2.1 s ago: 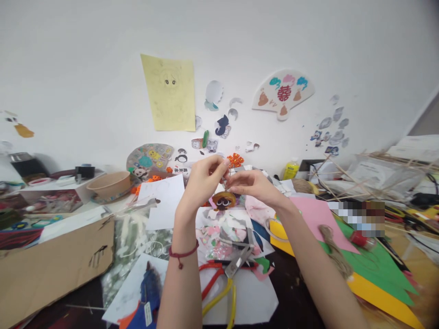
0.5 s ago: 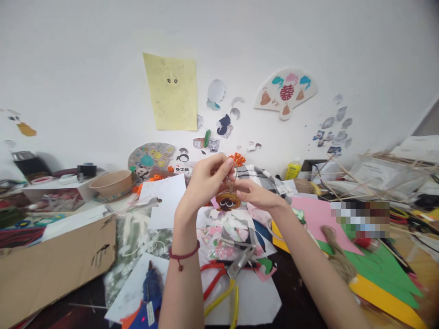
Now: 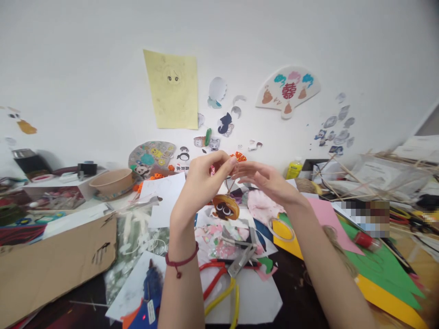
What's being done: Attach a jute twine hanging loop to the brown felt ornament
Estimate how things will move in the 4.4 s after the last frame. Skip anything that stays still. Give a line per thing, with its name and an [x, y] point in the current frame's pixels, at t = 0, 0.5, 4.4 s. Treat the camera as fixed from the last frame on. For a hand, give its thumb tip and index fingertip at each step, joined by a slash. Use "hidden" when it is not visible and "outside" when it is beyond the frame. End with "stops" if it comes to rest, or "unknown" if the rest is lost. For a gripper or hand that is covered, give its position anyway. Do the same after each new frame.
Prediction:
left hand: [237, 160]/[235, 175] [240, 172]/[235, 183] unknown
right hand: [255, 175]/[235, 168] [240, 176]/[238, 176] [287, 259]/[293, 292]

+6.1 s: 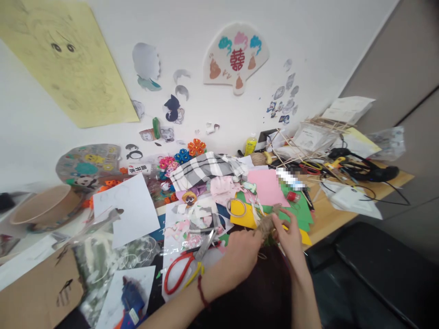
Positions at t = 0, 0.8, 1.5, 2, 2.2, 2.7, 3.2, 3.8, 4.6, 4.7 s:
red and yellow handled scissors: [193, 262] [193, 262] [195, 263] [208, 263] [216, 261] [220, 253] [219, 258] [200, 261] [195, 257] [192, 258]
bundle of jute twine: [268, 228] [241, 241] [233, 247] [237, 247] [237, 248] [238, 246] [237, 246] [235, 256] stops
short piece of jute twine: hidden hidden hidden hidden hidden hidden hidden [245, 225] [235, 222] [238, 220]
left hand: [259, 242]/[259, 243] [230, 215]/[229, 218] [184, 283]/[189, 265] [211, 288]/[202, 263] [218, 277]/[211, 263] [223, 263]/[217, 260] [223, 265]/[217, 266] [201, 266]/[196, 276] [194, 271]/[197, 273] [201, 267]/[204, 267]
right hand: [274, 217]/[280, 210] [244, 226]/[241, 225] [237, 227]/[231, 227] [240, 227]/[233, 227] [240, 228]/[234, 229] [241, 228]/[235, 230] [242, 229]/[237, 232] [246, 227]/[243, 226] [239, 226]/[240, 230] [239, 224]/[239, 228]

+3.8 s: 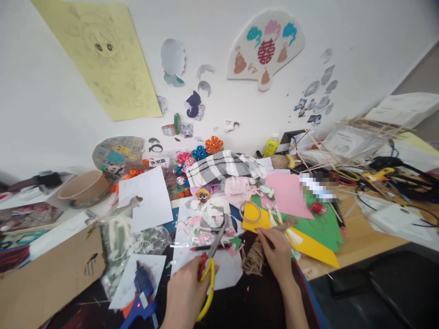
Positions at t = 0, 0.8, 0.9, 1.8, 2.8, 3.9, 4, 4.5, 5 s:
brown felt ornament: [202, 195] [202, 195] [202, 195] [202, 195] [198, 203] [253, 251] [252, 249] [276, 263] [268, 257]
red and yellow handled scissors: [209, 260] [203, 255] [200, 256] [195, 274] [195, 274] [195, 274] [195, 274] [198, 275] [193, 284]
short piece of jute twine: [259, 231] [249, 226] [252, 224] [195, 247] [182, 274] hidden hidden hidden hidden
left hand: [209, 265]/[204, 273] [203, 269]/[205, 271] [210, 266]/[213, 267] [165, 256]/[172, 254] [178, 279]/[186, 274] [208, 291]/[220, 268] [201, 298]/[209, 280] [203, 298]/[202, 273] [195, 298]/[200, 282]
right hand: [260, 233]/[257, 232] [253, 230]/[253, 235] [252, 229]/[253, 232] [222, 236]/[227, 248] [200, 199]/[207, 198] [254, 261]/[263, 258] [251, 258]/[260, 255] [271, 270]/[277, 270] [265, 267]/[275, 266]

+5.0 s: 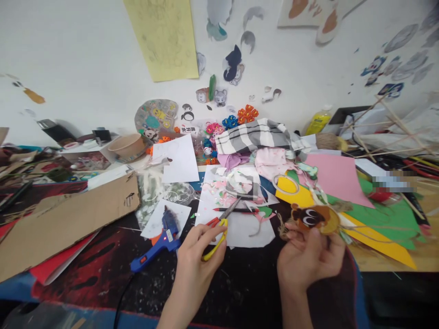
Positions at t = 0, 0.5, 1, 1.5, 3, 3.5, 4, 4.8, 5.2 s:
brown felt ornament: [313, 219] [295, 208] [354, 212] [255, 218] [267, 223] [276, 221] [278, 222] [244, 206] [243, 202]
red and yellow handled scissors: [219, 227] [194, 219] [235, 207] [232, 220] stops
short piece of jute twine: hidden hidden hidden hidden hidden [201, 184] [197, 181] [229, 217] [229, 210]
left hand: [220, 240]/[227, 227] [171, 221]/[179, 212] [245, 217]/[249, 211] [233, 260]/[244, 252] [114, 235]/[128, 227] [197, 190]/[198, 193] [201, 178]/[196, 180] [231, 215]/[230, 223] [227, 206]/[226, 209]
right hand: [309, 227]/[324, 229] [299, 216]/[308, 213] [348, 213]/[351, 203] [262, 226]/[267, 218] [276, 229]/[284, 223] [282, 228]/[290, 225] [283, 227]/[293, 224] [249, 210]/[253, 207] [244, 205]/[247, 205]

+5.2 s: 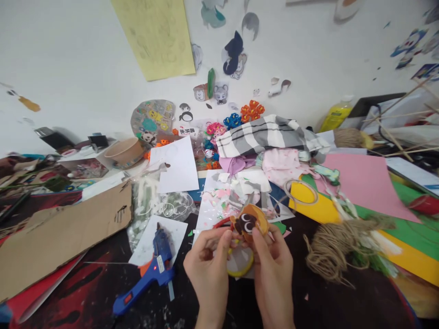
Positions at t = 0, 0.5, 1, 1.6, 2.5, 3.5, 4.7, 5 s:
brown felt ornament: [250, 223] [251, 223] [253, 223] [251, 222] [242, 214] [230, 229] [243, 222] [242, 224]
left hand: [229, 229]/[228, 231] [228, 228]/[227, 234] [236, 236]/[234, 233] [234, 235]/[236, 236] [233, 240]/[238, 238] [229, 236]/[231, 236] [238, 238]/[241, 231] [237, 237]/[236, 238]
right hand: [251, 227]/[255, 224] [246, 229]/[252, 216] [247, 231]/[253, 218] [245, 232]/[250, 220] [239, 222]/[240, 213] [233, 242]/[232, 241] [243, 233]/[244, 234] [242, 234]/[241, 229]

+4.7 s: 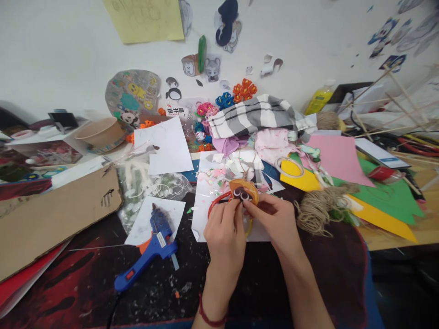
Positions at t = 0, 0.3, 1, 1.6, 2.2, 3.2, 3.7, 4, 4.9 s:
brown felt ornament: [243, 193] [242, 194] [239, 196] [234, 199] [233, 201] [244, 192] [247, 190] stops
short piece of jute twine: [240, 201] [237, 204] [232, 202] [230, 199] [229, 199] [239, 206] [241, 205] stops
left hand: [239, 207]/[242, 201] [239, 206]/[238, 208] [232, 206]/[232, 205] [229, 203]/[229, 203] [228, 204]/[230, 203] [237, 209]/[240, 211] [239, 210]/[241, 211] [240, 210]/[243, 211] [243, 210]/[246, 211]
right hand: [243, 203]/[244, 204] [243, 203]/[241, 200] [250, 201]/[237, 200] [240, 208]/[234, 200] [239, 211]/[233, 206] [250, 199]/[247, 191] stops

